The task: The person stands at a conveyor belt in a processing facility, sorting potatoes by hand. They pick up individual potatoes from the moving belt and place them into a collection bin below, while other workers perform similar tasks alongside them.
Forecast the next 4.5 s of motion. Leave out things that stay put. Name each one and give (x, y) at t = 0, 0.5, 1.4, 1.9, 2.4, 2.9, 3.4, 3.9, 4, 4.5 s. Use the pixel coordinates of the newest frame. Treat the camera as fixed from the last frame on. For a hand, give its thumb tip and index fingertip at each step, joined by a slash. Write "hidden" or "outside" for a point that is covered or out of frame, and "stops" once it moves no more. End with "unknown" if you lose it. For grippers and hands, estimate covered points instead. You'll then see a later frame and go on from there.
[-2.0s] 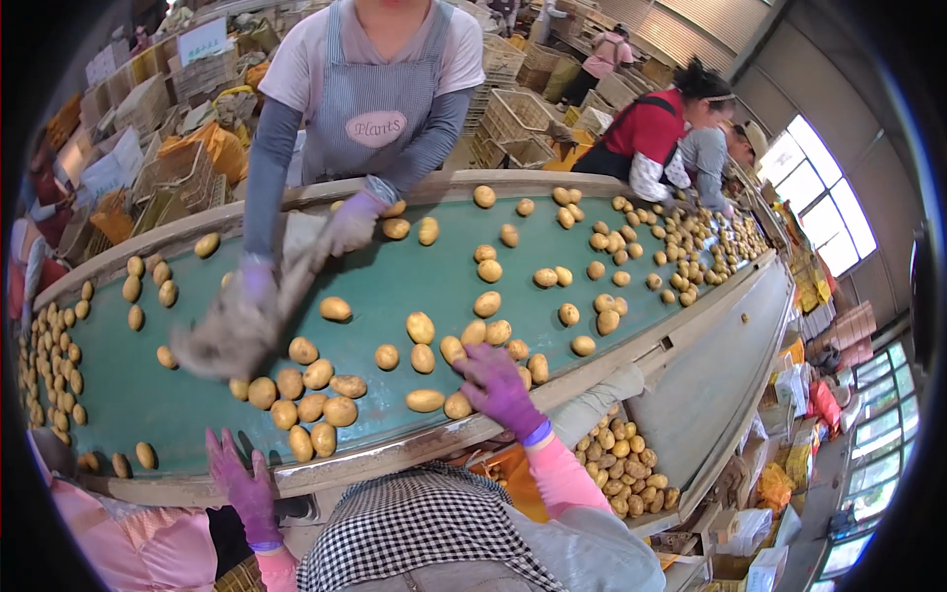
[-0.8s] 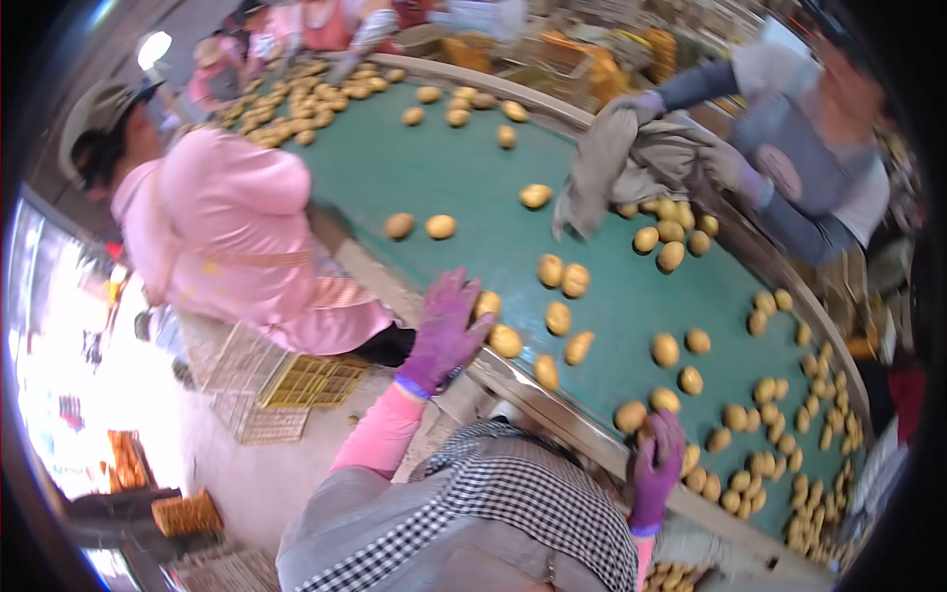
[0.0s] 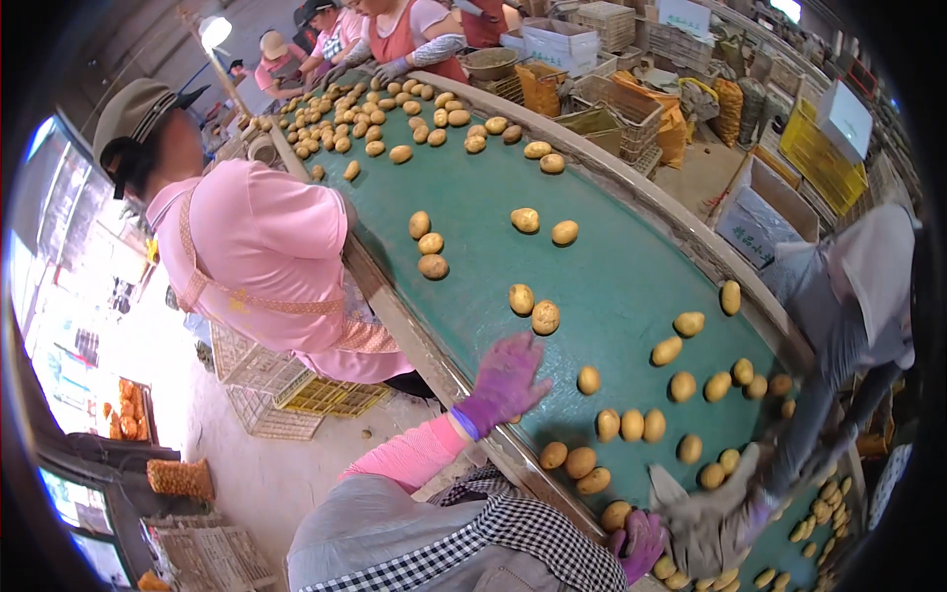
left hand: (552, 389)/(545, 346) (594, 422)/(598, 384) (556, 388)/(550, 382) (548, 410)/(533, 398) (519, 340)/(513, 321) (574, 376)/(562, 343) (625, 455)/(632, 429) (547, 379)/(525, 335) (548, 381)/(522, 332) (607, 414)/(596, 364)
right hand: (621, 530)/(634, 514) (621, 514)/(630, 494) (570, 495)/(607, 462) (606, 487)/(615, 473) (610, 494)/(616, 476) (602, 492)/(609, 473) (599, 486)/(607, 465) stops

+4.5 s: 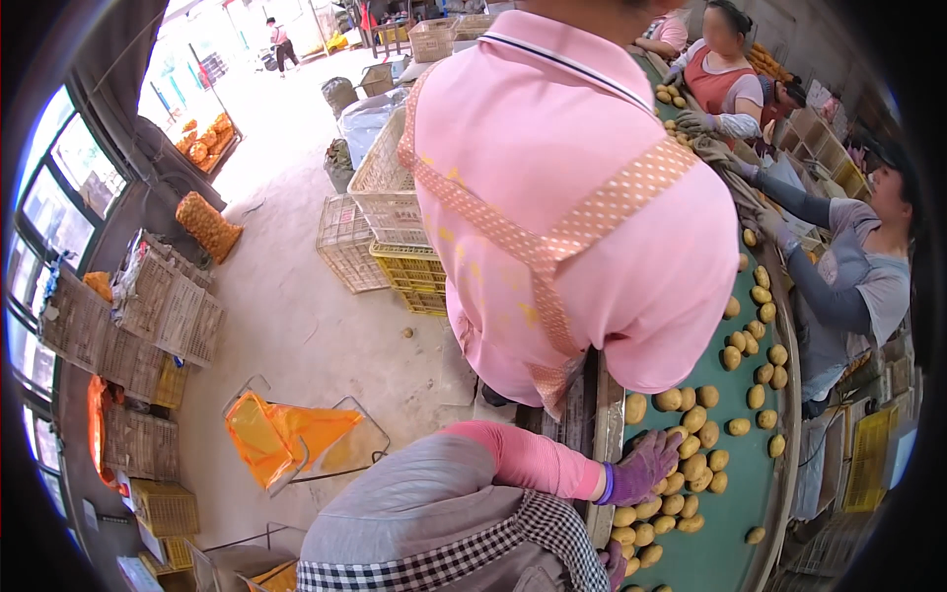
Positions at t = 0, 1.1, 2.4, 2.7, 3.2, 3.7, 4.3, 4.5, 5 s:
yellow potato: hidden hidden (729, 537) (729, 537) (729, 537) (705, 552) outside outside outside
left hand: (652, 492)/(674, 453) (649, 461)/(661, 423) (613, 556)/(650, 538) (601, 515)/(628, 495) (592, 556)/(622, 529) outside/(606, 570) outside outside outside
right hand: (605, 536)/(622, 525) (666, 579)/(686, 575) outside outside (719, 548)/(735, 535) (697, 549)/(698, 544) outside outside outside

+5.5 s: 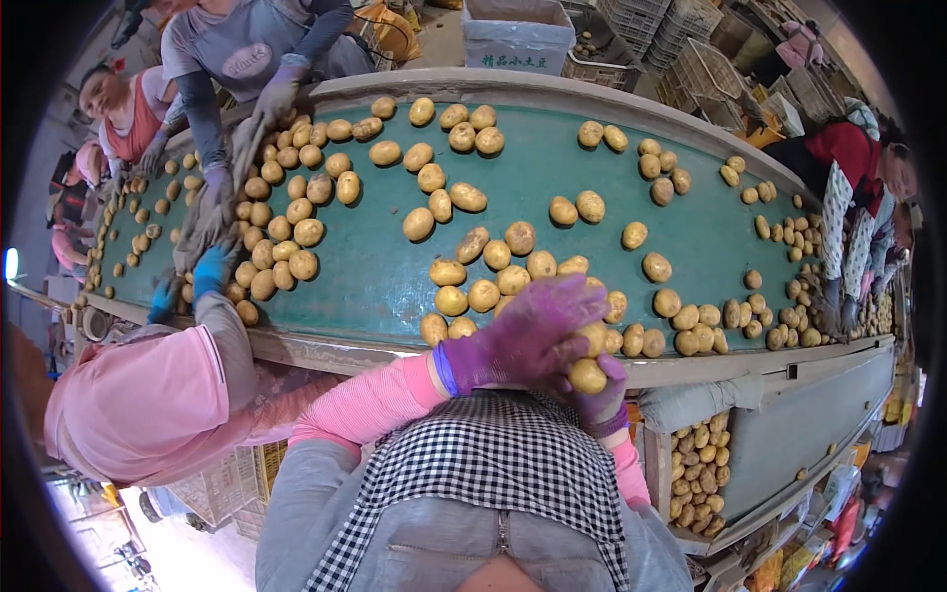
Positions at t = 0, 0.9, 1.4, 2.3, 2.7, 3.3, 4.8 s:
yellow potato: (587, 376) (680, 434) (673, 454) hidden hidden hidden hidden
yellow potato: (589, 339) (700, 424) (687, 449) hidden hidden hidden hidden
yellow potato: hidden (700, 405) (679, 435) hidden hidden hidden hidden
yellow potato: hidden hidden hidden (527, 312) (638, 326) (652, 239) hidden
yellow potato: hidden hidden hidden hidden (721, 232) (676, 228) hidden
left hand: (582, 326)/(597, 289) (694, 420)/(712, 396) (704, 419)/(722, 398) (542, 326)/(518, 292) (648, 333)/(637, 306) (664, 249)/(649, 225) (734, 297)/(736, 270)
right hand: (599, 360)/(579, 313) (681, 421)/(700, 409) (698, 451)/(681, 436) (574, 349)/(569, 347) (709, 235)/(710, 232) (677, 232)/(669, 218) (811, 346)/(814, 333)

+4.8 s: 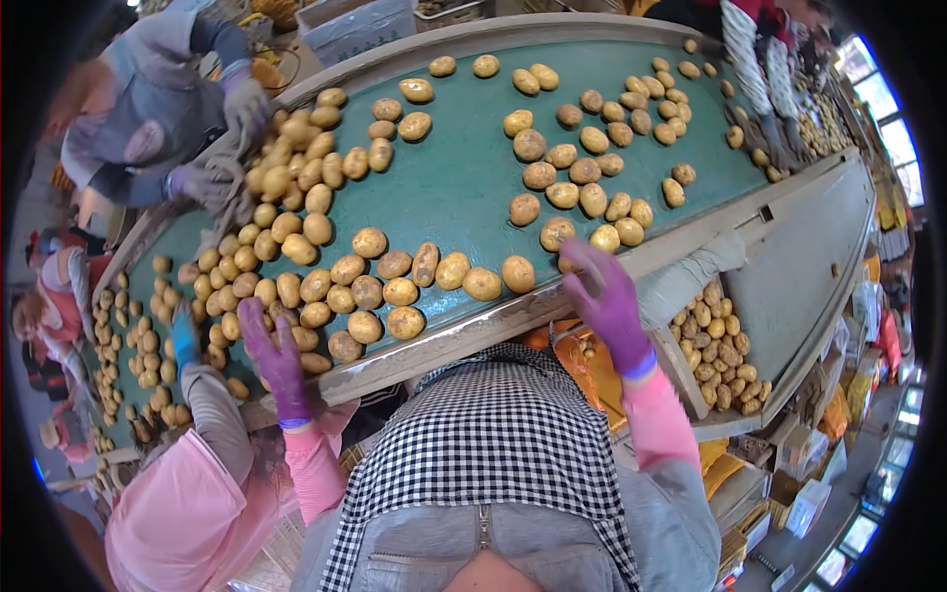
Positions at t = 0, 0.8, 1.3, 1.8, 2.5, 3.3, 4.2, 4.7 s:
yellow potato: hidden hidden hidden (660, 144) (651, 105) (732, 277) hidden hidden
left hand: (280, 319)/(254, 298) (327, 261)/(314, 245) (498, 185)/(477, 164) (508, 192)/(494, 179) (496, 170)/(472, 161) (727, 113)/(719, 124) (527, 214)/(498, 201) (575, 206)/(550, 189)
right hand: (568, 276)/(564, 249) (568, 182)/(549, 158) (691, 325)/(682, 303) (649, 148)/(647, 135) (657, 119)/(646, 110) (745, 278)/(731, 265) (668, 238)/(656, 220) (714, 180)/(713, 151)

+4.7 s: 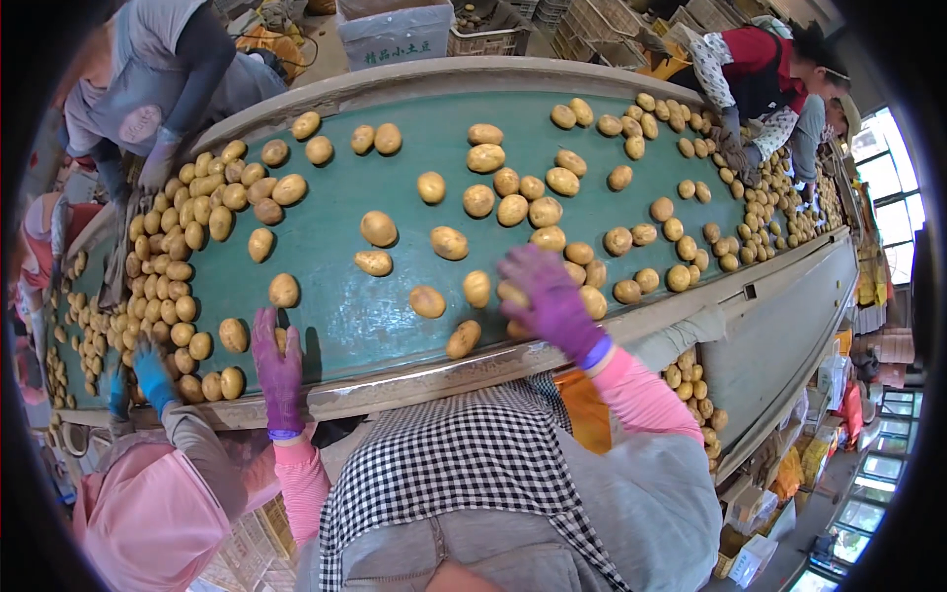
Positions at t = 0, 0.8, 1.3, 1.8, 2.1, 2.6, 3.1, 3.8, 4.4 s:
yellow potato: hidden hidden hidden (588, 250) (741, 316) hidden hidden hidden hidden
yellow potato: hidden hidden hidden hidden hidden hidden (752, 174) (714, 185) hidden
left hand: (291, 331)/(270, 309) (495, 318)/(484, 281) (440, 320)/(408, 291) (477, 309)/(449, 277) (492, 295)/(473, 265) (685, 259)/(673, 240) (637, 291)/(616, 263) (659, 278)/(627, 255) (640, 147)/(615, 142)
right hand: (507, 304)/(504, 263) (601, 260)/(601, 229) (544, 184)/(534, 164) (583, 266)/(570, 237) (743, 326)/(730, 304) (732, 249)/(732, 234) (737, 175)/(740, 168) (711, 196)/(709, 177) (767, 334)/(763, 316)

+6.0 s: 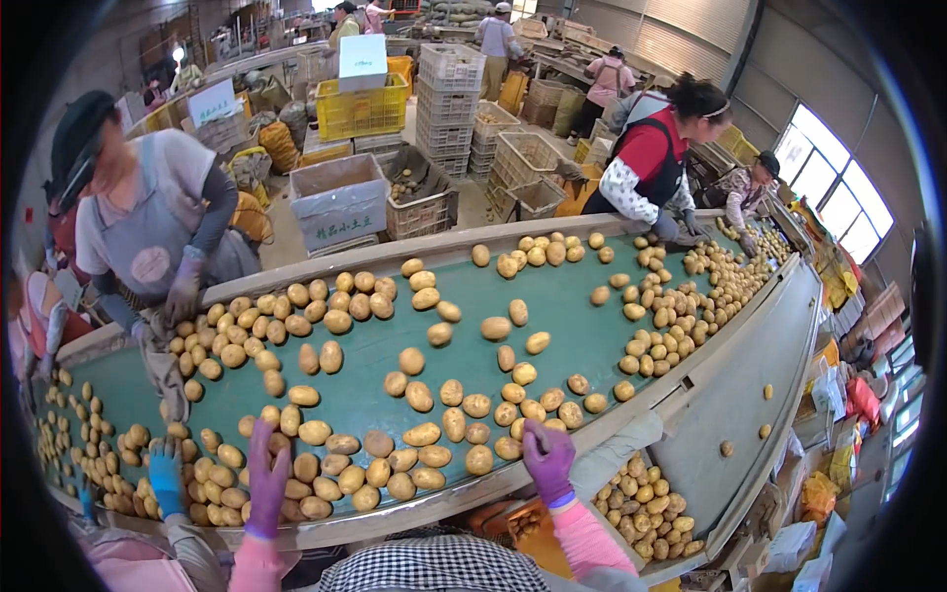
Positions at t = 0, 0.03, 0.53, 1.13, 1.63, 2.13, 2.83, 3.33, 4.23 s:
left hand: (306, 447)/(289, 413) (290, 463)/(271, 431) (267, 418)/(248, 403) (471, 335)/(457, 327) (368, 466)/(358, 433) (394, 493)/(372, 460) (427, 487)/(396, 458) (332, 348)/(326, 339) (634, 264)/(616, 252)
right hand: (529, 427)/(529, 422) (528, 428)/(528, 421) (523, 426)/(524, 419) (522, 426)/(524, 415) (492, 440)/(495, 421) (458, 451)/(453, 417) (606, 309)/(606, 296) (612, 391)/(613, 374) (618, 399)/(626, 382)

